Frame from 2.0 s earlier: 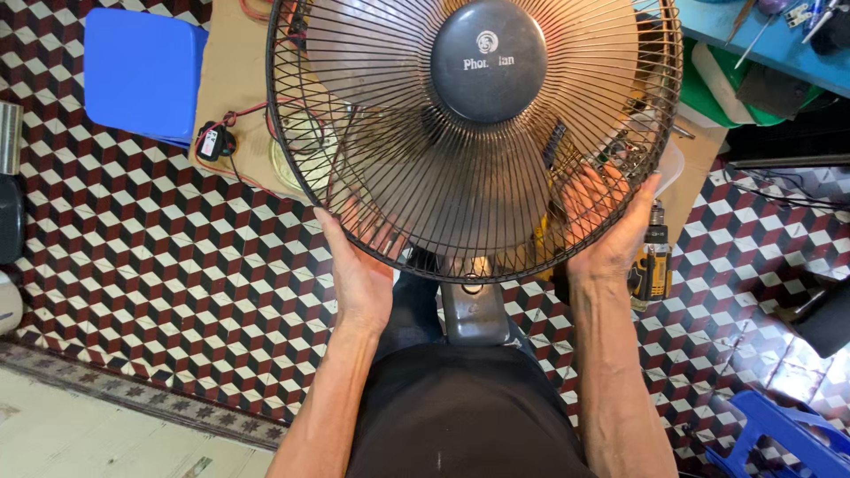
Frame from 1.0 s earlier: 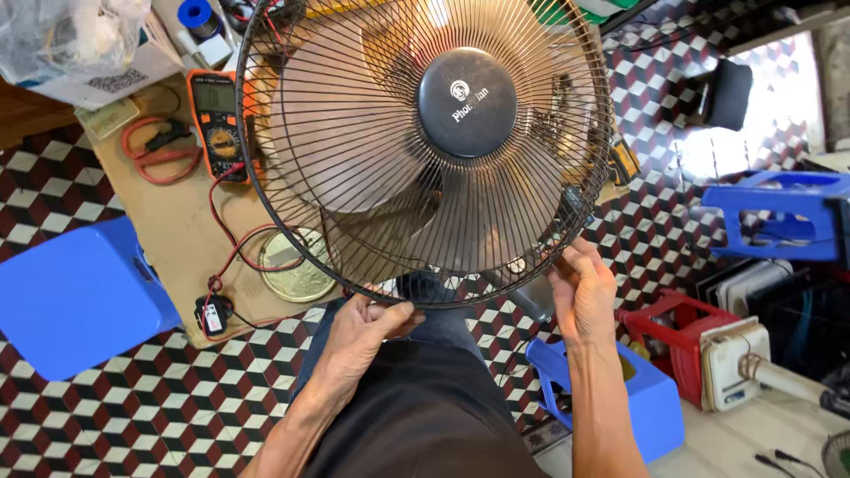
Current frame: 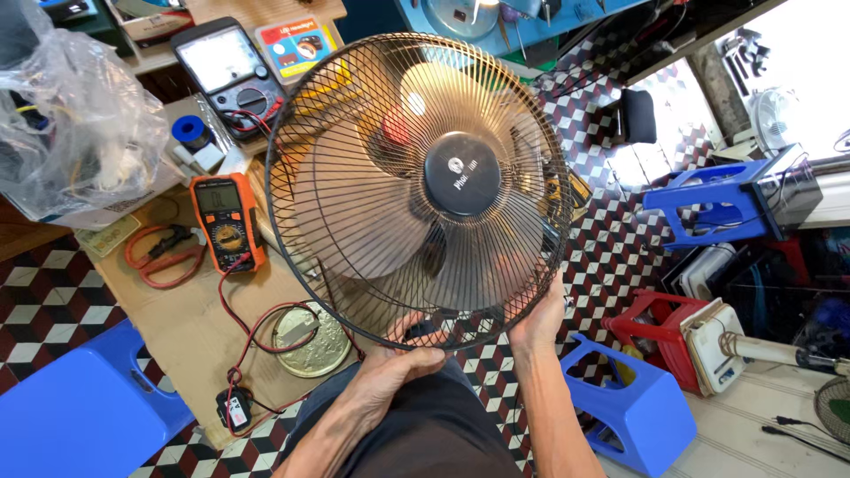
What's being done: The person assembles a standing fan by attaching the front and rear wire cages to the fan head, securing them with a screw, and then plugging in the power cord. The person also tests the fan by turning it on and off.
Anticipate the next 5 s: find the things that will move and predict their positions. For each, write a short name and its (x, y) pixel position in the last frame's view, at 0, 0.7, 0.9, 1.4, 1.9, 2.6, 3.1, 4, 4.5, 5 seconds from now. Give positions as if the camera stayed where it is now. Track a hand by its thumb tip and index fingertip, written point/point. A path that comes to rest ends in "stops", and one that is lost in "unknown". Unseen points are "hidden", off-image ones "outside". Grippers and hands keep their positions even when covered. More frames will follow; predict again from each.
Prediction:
electric fan with black wire cage: (458, 178) (457, 191) (460, 194) (461, 191) (460, 196) (428, 224) (426, 222) (443, 193) (445, 189) (453, 181)
left hand: (436, 351)/(433, 329) (278, 304)/(283, 303) (256, 217)/(248, 210) (260, 211)/(281, 202) (269, 128)/(268, 133) (463, 70)/(454, 65) (458, 62)/(442, 56) (327, 72)/(302, 75) (246, 155)/(266, 149) (424, 365)/(427, 343)
right hand: (556, 266)/(531, 256) (571, 137)/(556, 150) (552, 124)/(536, 140) (554, 124)/(534, 143) (508, 72)/(495, 91) (494, 70)/(487, 89) (544, 123)/(524, 135) (569, 236)/(544, 232) (565, 242)/(544, 240) (534, 307)/(519, 289)

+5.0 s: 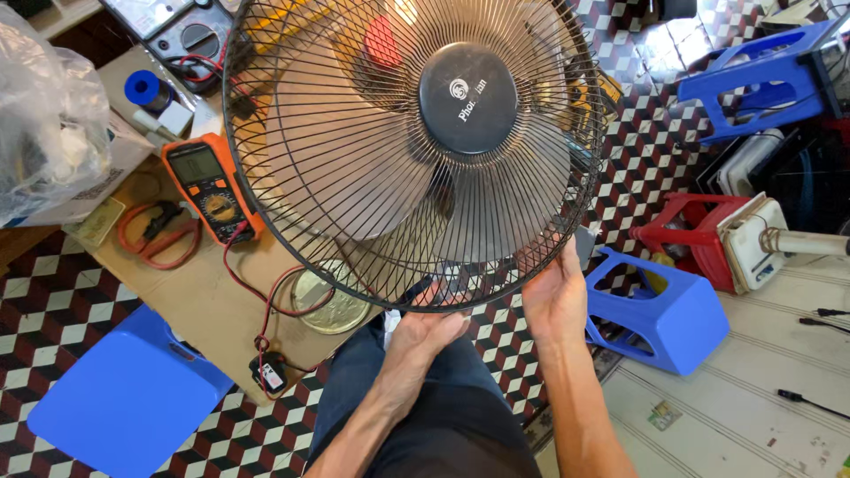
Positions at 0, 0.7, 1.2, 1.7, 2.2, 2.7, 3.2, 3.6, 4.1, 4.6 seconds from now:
electric fan with black wire cage: (462, 102) (491, 122) (501, 126) (516, 131) (511, 120) (440, 104) (428, 96) (429, 94) (411, 116) (417, 129)
left hand: (453, 321)/(453, 293) (487, 309)/(476, 280) (492, 308)/(500, 291) (498, 317)/(502, 303) (499, 316)/(494, 287) (492, 308)/(465, 284) (473, 299)/(459, 289) (453, 323)/(443, 299) (394, 314)/(387, 288) (390, 313)/(379, 289)
right hand: (569, 240)/(549, 221) (562, 255)/(541, 261) (568, 271)/(551, 265) (601, 225)/(576, 222) (609, 206)/(586, 223) (689, 198)/(653, 196) (658, 130)/(633, 136) (638, 39)/(616, 36) (613, 23)/(569, 15) (621, 18)/(570, 23)

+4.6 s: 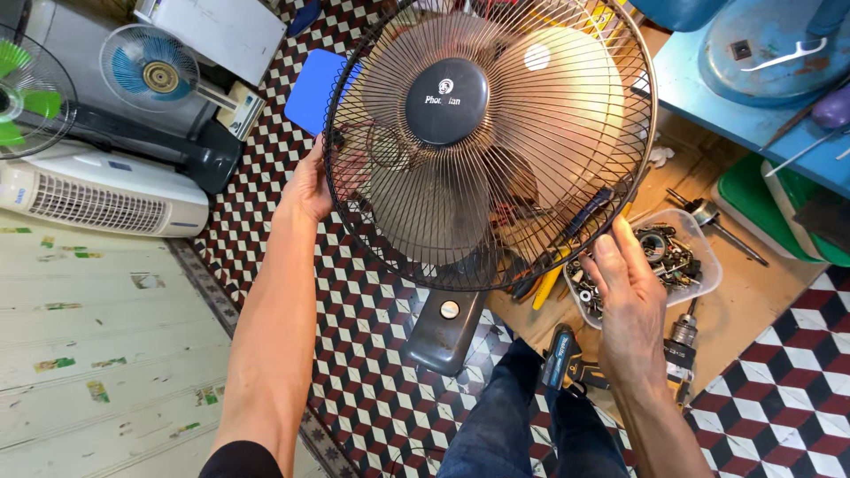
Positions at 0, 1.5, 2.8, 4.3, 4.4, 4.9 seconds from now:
electric fan with black wire cage: (449, 106) (453, 95) (451, 126) stops
left hand: (321, 133)/(347, 137) (343, 59)/(364, 88) (408, 344)/(426, 342) (466, 425)/(482, 416) (476, 429)/(493, 420) (551, 257)/(558, 264)
right hand: (608, 244)/(612, 220) (635, 118)/(636, 115) (523, 355)/(524, 346) (503, 428)/(510, 419) (520, 422)/(528, 411) (653, 390)/(646, 383)

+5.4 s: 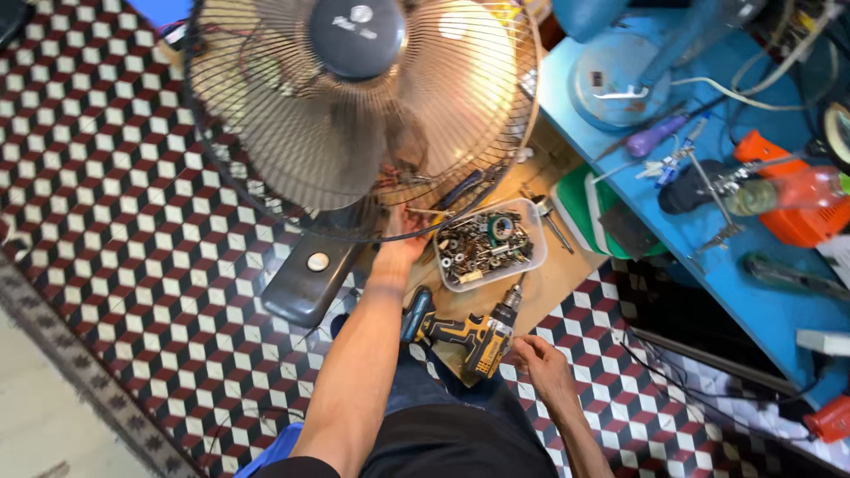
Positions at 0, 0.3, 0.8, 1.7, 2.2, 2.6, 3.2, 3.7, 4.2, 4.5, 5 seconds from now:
yellow and black cordless drill: (475, 336) (475, 336) (475, 334) (523, 308) (527, 302) (532, 312) (543, 313) (526, 316) (524, 309) (496, 332) hidden
clear plastic tub of screws: (487, 244) (487, 244) (487, 244) (487, 244) (488, 243) (490, 254) (488, 254) (490, 253) (484, 249) (477, 258) hidden
thin pale stick: (426, 211) (425, 242) (424, 244) (410, 250) (436, 250) hidden hidden hidden hidden hidden hidden
left hand: (404, 201)/(417, 204) (423, 233)/(434, 235) (427, 239)/(434, 243) (414, 249)/(421, 252) (448, 261)/(447, 269) (452, 284)/(458, 292) (444, 285)/(454, 292) (449, 287)/(458, 291) (453, 281)/(458, 292) (376, 288)/(430, 286) outside/(157, 452)
right hand: (518, 342)/(513, 341) (497, 315)/(494, 313) (502, 310)/(522, 313) (532, 285)/(549, 267) (542, 300)/(570, 291) (550, 309)/(566, 289) (552, 315)/(567, 285) (539, 317)/(559, 291) (536, 309)/(556, 283) (507, 300)/(503, 272) (224, 392)/(235, 373)

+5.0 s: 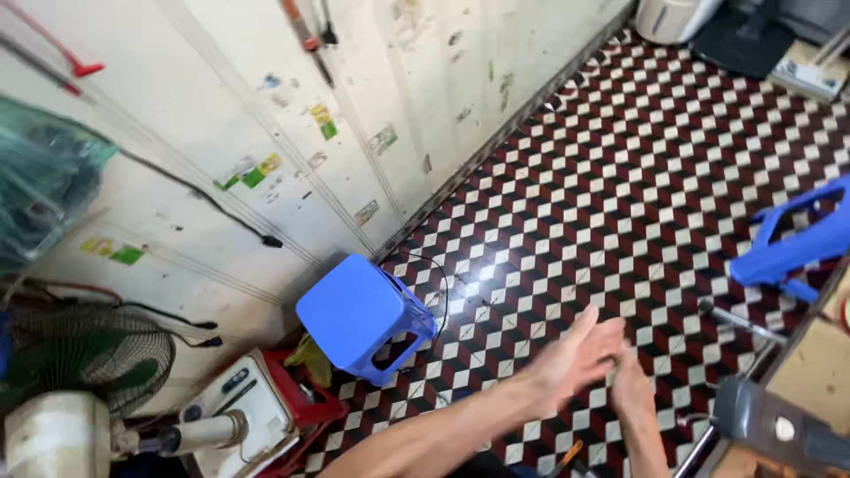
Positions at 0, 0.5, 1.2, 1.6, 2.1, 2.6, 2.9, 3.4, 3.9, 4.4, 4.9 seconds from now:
black power cord with plug: (212, 202) (212, 202) (212, 202) (212, 202) (212, 202) (212, 202) (212, 202) (220, 160) (281, 196) (316, 211) (298, 214)
left hand: (597, 317)/(625, 325) (412, 309)/(440, 320) (371, 284)/(382, 300) (348, 227)/(355, 230) (320, 100)/(345, 105) (273, 150)/(259, 147) (230, 179)/(203, 192) (273, 172)/(258, 174) (287, 199)/(292, 194) (298, 233)/(299, 228) (347, 347)/(338, 350)
right hand: (623, 347)/(615, 342) (488, 350)/(497, 329) (404, 305)/(422, 265) (383, 295)/(399, 257) (377, 169)/(377, 176) (312, 120)/(309, 121) (313, 146)/(302, 124) (331, 171)/(327, 164) (330, 229)/(326, 229) (319, 229)/(320, 238) (313, 241)/(309, 238)

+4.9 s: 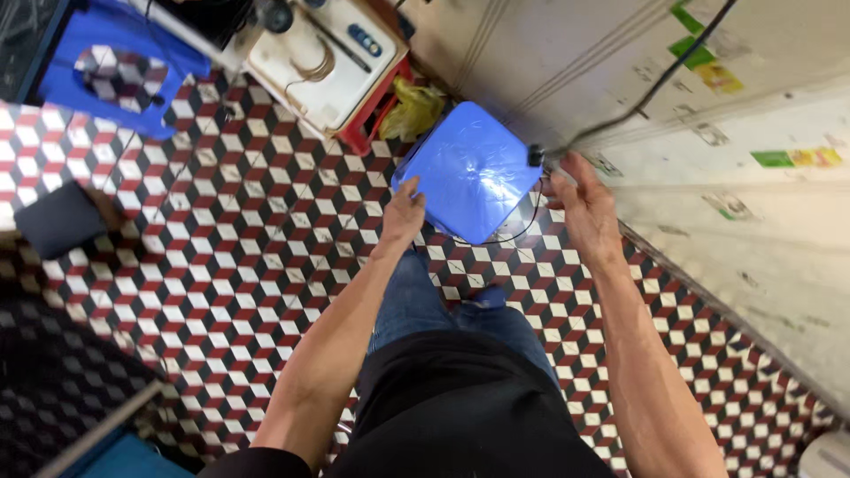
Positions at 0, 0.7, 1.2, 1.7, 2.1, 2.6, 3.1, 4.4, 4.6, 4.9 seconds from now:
black power cord with plug: (604, 126) (529, 70) (529, 70) (529, 70) (529, 70) (529, 70) (529, 70) hidden hidden hidden
thin black wire: (521, 231) (521, 231) (485, 268) (515, 303) (496, 355) outside outside outside outside outside
left hand: (421, 197)/(417, 181) (491, 310)/(484, 304) (468, 309)/(466, 306) (461, 329)/(479, 320) (484, 369)/(484, 349) outside/(517, 477) outside outside outside outside/(433, 472)
right hand: (560, 177)/(563, 159) (526, 270)/(526, 263) (493, 272)/(492, 261) (507, 330)/(502, 325) (507, 360)/(507, 356) outside outside/(400, 463) outside outside outside

